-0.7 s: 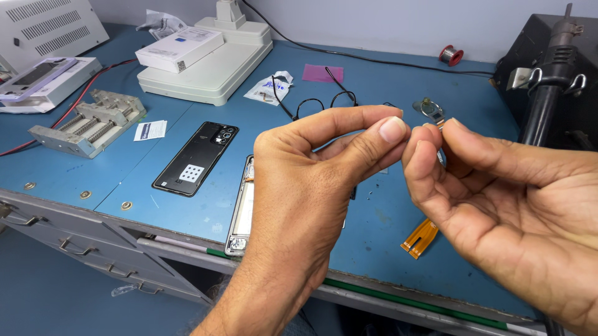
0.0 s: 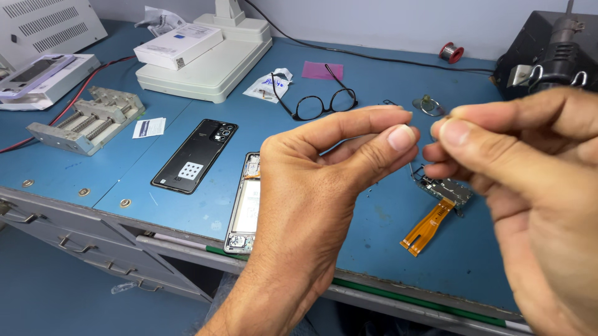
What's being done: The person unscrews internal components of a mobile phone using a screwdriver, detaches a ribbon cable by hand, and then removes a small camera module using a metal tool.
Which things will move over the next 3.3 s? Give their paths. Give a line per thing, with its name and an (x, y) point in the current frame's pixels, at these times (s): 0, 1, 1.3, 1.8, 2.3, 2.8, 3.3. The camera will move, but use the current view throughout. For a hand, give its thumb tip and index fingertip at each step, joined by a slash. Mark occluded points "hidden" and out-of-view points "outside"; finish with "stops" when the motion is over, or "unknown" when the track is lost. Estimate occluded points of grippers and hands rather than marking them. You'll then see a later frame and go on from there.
small black camera module: (446, 118) (418, 128) (415, 134) (422, 150) (428, 141) (419, 146) (420, 149)
left hand: (404, 135)/(405, 115) (414, 133)/(409, 112) (412, 137)/(404, 120) (415, 151)/(403, 148) (409, 134)/(410, 131) (398, 138)/(409, 144) (401, 145)/(413, 151)
right hand: (466, 124)/(471, 117) (427, 141)/(426, 127) (427, 149)/(419, 135) (447, 142)/(410, 165) (457, 129)/(421, 146) (448, 131)/(417, 151) (443, 127)/(412, 153)

